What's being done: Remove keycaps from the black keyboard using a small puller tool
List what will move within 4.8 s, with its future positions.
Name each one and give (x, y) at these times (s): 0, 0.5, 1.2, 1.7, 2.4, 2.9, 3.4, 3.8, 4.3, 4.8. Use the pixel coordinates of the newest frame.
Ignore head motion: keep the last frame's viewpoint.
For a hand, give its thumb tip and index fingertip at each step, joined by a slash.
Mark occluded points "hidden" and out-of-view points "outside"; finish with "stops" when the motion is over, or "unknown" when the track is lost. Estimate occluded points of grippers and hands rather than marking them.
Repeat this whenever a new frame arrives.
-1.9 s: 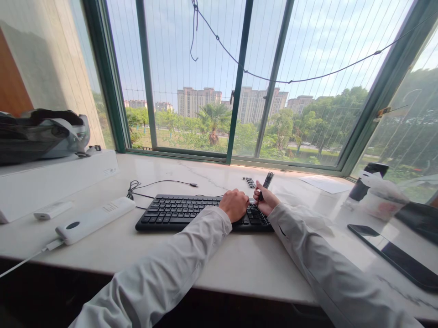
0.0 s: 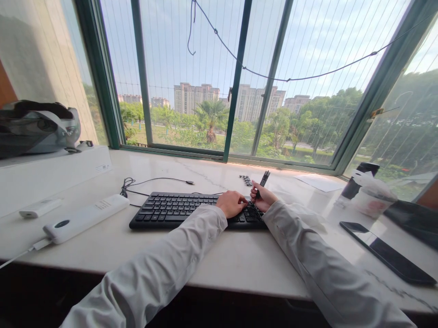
black-handled keycap puller tool: (262, 184) (262, 184) (258, 183) (256, 183) (257, 184) (256, 186) (257, 188) (267, 185) (273, 182) (273, 183)
right hand: (250, 178)/(255, 187) (250, 179)/(254, 188) (246, 181)/(252, 190) (248, 181)/(250, 190) (244, 183)/(254, 194) (245, 187)/(254, 194) (244, 187)/(254, 195) (254, 181)/(263, 193) (262, 178)/(268, 190) (260, 177)/(268, 190)

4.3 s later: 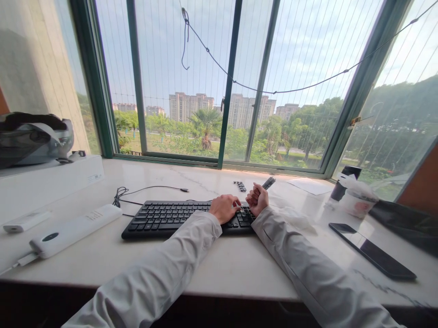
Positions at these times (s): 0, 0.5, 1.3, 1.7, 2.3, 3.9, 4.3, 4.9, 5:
black-handled keycap puller tool: (264, 187) (264, 187) (256, 189) (256, 189) (257, 190) hidden (249, 191) (252, 190) (255, 190)
right hand: (254, 183)/(260, 194) (252, 182)/(260, 195) (244, 184)/(250, 193) (244, 183)/(249, 193) (248, 181)/(250, 193) unknown

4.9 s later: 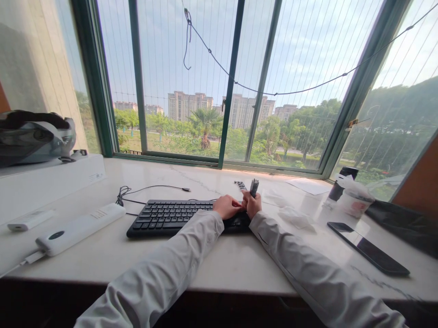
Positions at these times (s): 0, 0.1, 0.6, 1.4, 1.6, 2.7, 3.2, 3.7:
small black keycap: hidden hidden (239, 195) (239, 192) (238, 194) (232, 189) (239, 182) (238, 183)
left hand: (244, 209)/(241, 208) (244, 209)/(241, 208) (240, 194)/(238, 196) (239, 192)/(239, 191) (241, 197)/(240, 191) (233, 190)/(233, 189) (237, 182)/(236, 182) (237, 185)/(236, 185)
right hand: (241, 190)/(249, 200) (245, 188)/(252, 199) (249, 181)/(251, 189) (239, 192)/(240, 195) (238, 193)/(243, 197) (252, 195)/(253, 196) (252, 203)/(252, 199) (251, 203)/(250, 199)

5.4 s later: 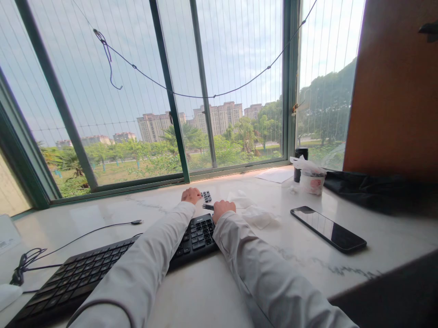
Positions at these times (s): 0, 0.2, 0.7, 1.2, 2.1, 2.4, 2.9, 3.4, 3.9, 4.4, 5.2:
black-handled keycap puller tool: (211, 208) (211, 207) (211, 201) (210, 200) (206, 199) stops
left hand: (202, 197)/(200, 196) (198, 195)/(197, 194) (192, 201)/(192, 199) (192, 223)/(194, 222) (194, 226)/(198, 226) (194, 228)/(198, 227) stops
right hand: (213, 215)/(214, 209) (213, 213)/(214, 209) (210, 203)/(215, 204) unknown

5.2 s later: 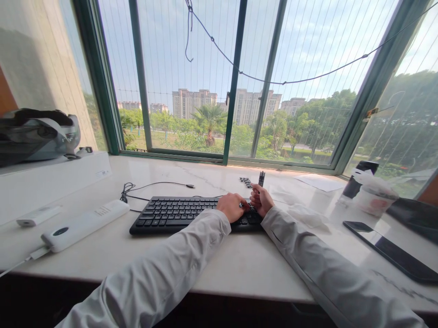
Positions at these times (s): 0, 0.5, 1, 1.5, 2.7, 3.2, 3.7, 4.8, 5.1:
black-handled keycap puller tool: (261, 183) (263, 185) (263, 185) (270, 187) (264, 187) (265, 187) (266, 188) (262, 189) (262, 190)
right hand: (250, 184)/(258, 191) (251, 184)/(259, 193) (251, 182)/(259, 193) (258, 181)/(263, 195) (251, 184)/(261, 196) (252, 188)/(263, 198) (251, 188)/(263, 199) (248, 190)/(258, 201) (247, 192)/(257, 202)

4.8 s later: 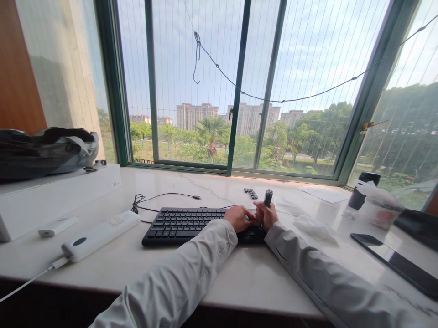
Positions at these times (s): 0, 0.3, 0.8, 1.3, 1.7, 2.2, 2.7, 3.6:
black-handled keycap puller tool: (268, 200) (267, 201) (266, 204) (276, 193) (258, 200) stops
left hand: (258, 224)/(257, 219) (256, 222)/(256, 219) (258, 219)/(255, 219) (253, 208)/(251, 209) (247, 204)/(248, 203) (249, 210)/(249, 206) stops
right hand: (253, 202)/(264, 212) (252, 204)/(263, 214) (252, 205)/(262, 216) (262, 191)/(271, 203) (251, 203)/(252, 208) (249, 204)/(254, 211) stops

